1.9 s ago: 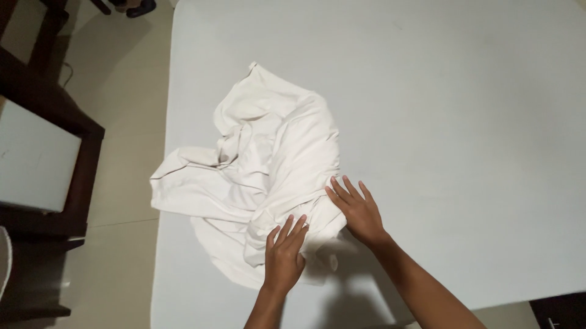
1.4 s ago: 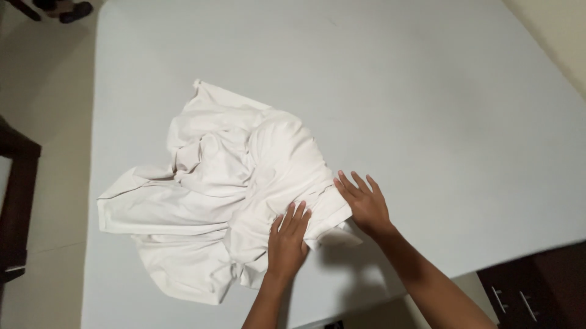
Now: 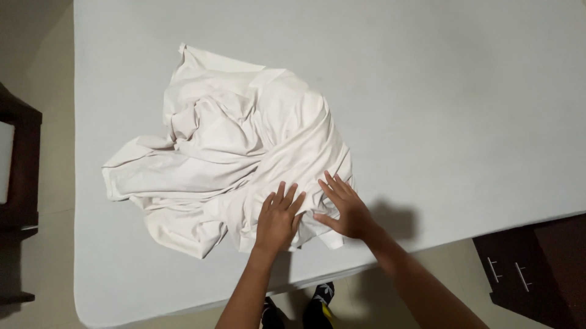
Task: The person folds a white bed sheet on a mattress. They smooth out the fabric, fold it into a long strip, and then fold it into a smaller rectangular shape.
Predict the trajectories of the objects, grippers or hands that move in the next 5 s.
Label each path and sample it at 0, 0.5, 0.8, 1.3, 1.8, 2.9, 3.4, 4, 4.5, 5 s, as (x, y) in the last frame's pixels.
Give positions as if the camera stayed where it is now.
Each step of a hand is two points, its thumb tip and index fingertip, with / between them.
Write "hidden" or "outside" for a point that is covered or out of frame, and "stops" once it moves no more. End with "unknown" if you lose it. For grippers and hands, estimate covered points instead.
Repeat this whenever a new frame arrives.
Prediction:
white bed sheet: (245, 157) (249, 164) (244, 164) (237, 156) (232, 162) (223, 166) (218, 170) (221, 162) (220, 177) (213, 181)
left hand: (299, 216)/(304, 194) (269, 216)/(272, 193) (233, 221)/(234, 198) (238, 235)/(226, 203) (222, 228)/(222, 208) (214, 228)/(214, 205) (201, 238)/(194, 219) (235, 191)/(239, 169) (197, 214)/(204, 182) (201, 225)/(183, 187)
right hand: (316, 219)/(320, 182) (320, 218)/(314, 187) (298, 221)/(280, 190) (257, 224)/(236, 199) (276, 222)/(284, 179) (282, 211)/(296, 177) (240, 209)/(241, 173) (264, 209)/(269, 174) (318, 198)/(309, 178) (310, 194)/(311, 168)

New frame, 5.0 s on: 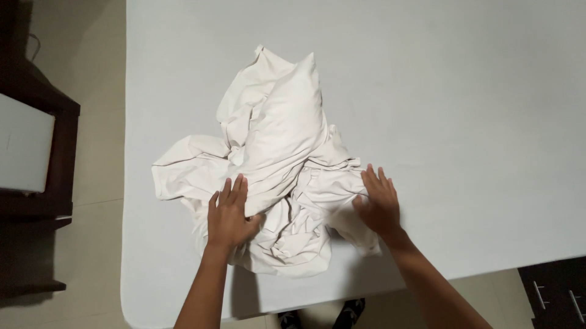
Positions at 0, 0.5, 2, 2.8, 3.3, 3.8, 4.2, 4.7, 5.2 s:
white bed sheet: (270, 174) (268, 167) (286, 184) (276, 167) (293, 203) (294, 194) (296, 191) (290, 193) (295, 198)
left hand: (255, 214)/(243, 176) (288, 206)/(282, 172) (274, 197)/(277, 167) (293, 192)/(281, 166) (304, 192)/(289, 164) (280, 174)/(273, 159) (288, 176)/(281, 164) (270, 187)/(262, 175) (300, 168)/(288, 143)
right hand: (360, 198)/(364, 172) (310, 219)/(326, 174) (373, 191)/(367, 166) (364, 202)/(364, 167) (327, 213)/(332, 166) (355, 200)/(352, 162) (356, 188)/(344, 165) (379, 179)/(369, 157) (322, 201)/(332, 157)

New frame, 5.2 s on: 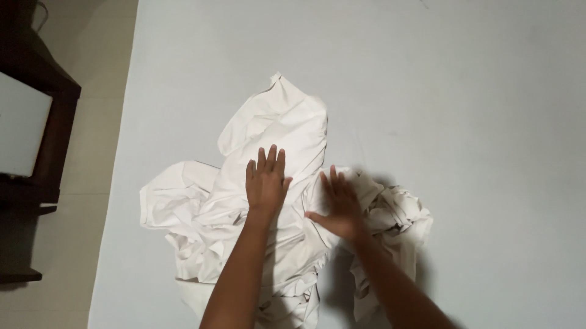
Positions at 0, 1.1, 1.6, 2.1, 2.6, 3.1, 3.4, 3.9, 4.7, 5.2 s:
white bed sheet: (279, 208) (292, 207) (267, 197) (255, 184) (242, 175) (253, 185) (259, 185) (263, 191) (286, 187) (309, 186)
left hand: (289, 178)/(281, 150) (287, 189)/(277, 168) (323, 249)/(315, 219) (340, 252)/(338, 225) (334, 199)/(334, 178) (392, 247)/(392, 235) (377, 248)/(379, 218) (413, 254)/(417, 234) (426, 238)/(439, 223) (418, 213)/(429, 200)
right hand: (307, 215)/(325, 172) (358, 201)/(366, 176) (355, 230)/(368, 193) (368, 239)/(370, 203) (398, 239)/(395, 212) (396, 232)/(401, 204) (423, 246)/(407, 218) (418, 265)/(447, 228) (447, 260)/(468, 215) (503, 256)/(501, 224)

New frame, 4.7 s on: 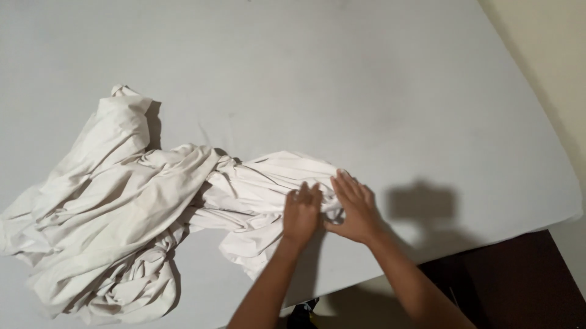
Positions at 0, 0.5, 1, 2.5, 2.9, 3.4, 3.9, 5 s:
white bed sheet: (151, 206) (186, 195) (181, 204) (153, 197) (152, 188) (137, 202) (150, 216) (120, 240)
left hand: (312, 206)/(318, 190) (307, 185)/(312, 171) (316, 210)/(321, 185) (308, 187)/(307, 174) (306, 207)/(308, 185) (224, 215)/(216, 188) (208, 222)/(206, 201) (162, 267)/(128, 254)
right hand: (329, 220)/(332, 175) (383, 199)/(372, 172) (324, 214)/(322, 177) (358, 181)/(347, 157) (347, 204)/(334, 165) (270, 224)/(265, 185) (274, 211)/(265, 193) (222, 241)/(213, 204)

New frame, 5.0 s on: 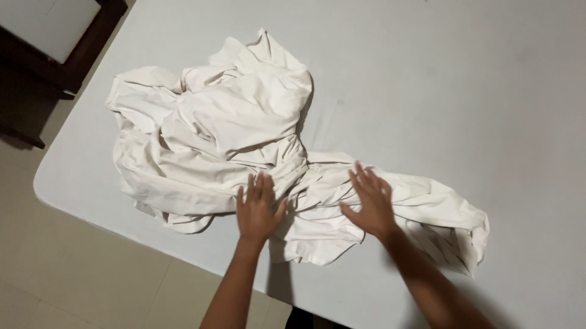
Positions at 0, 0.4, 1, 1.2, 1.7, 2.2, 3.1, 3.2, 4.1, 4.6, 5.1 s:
white bed sheet: (266, 160) (280, 164) (279, 167) (268, 168) (276, 170) (279, 181) (280, 185) (279, 185) (278, 180) (286, 171) (278, 163)
left hand: (285, 199)/(266, 175) (303, 199)/(299, 179) (264, 206)/(264, 186) (273, 210)/(255, 186) (285, 235)/(286, 218) (299, 231)/(301, 203) (307, 240)/(303, 205) (295, 229)/(296, 195) (304, 239)/(306, 217) (291, 225)/(302, 203) (358, 233)/(362, 213)
right hand: (341, 206)/(351, 170) (328, 205)/(331, 183) (385, 210)/(382, 193) (359, 213)/(363, 191) (300, 232)/(282, 201) (378, 200)/(372, 179) (365, 188)/(364, 170) (359, 189)/(361, 162) (331, 235)/(305, 205) (366, 244)/(337, 213) (423, 241)/(397, 207)

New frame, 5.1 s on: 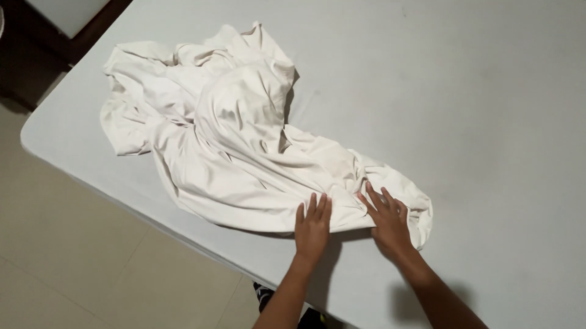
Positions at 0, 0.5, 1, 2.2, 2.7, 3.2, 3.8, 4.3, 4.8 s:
white bed sheet: (252, 146) (246, 139) (245, 152) (265, 151) (257, 144) (269, 142) (257, 152) (241, 155) (240, 157)
left hand: (323, 218)/(328, 199) (308, 228)/(317, 205) (263, 215)/(263, 186) (286, 206)/(294, 188) (280, 213)/(291, 195) (315, 230)/(330, 210) (284, 233)/(297, 211) (251, 229)/(252, 196) (266, 209)/(276, 197)
right hand: (381, 228)/(359, 194) (343, 232)/(321, 200) (314, 229)/(305, 191) (310, 230)/(311, 199) (335, 224)/(319, 198) (377, 229)/(360, 208) (341, 240)/(353, 205) (306, 227)/(302, 198) (280, 240)/(298, 201)

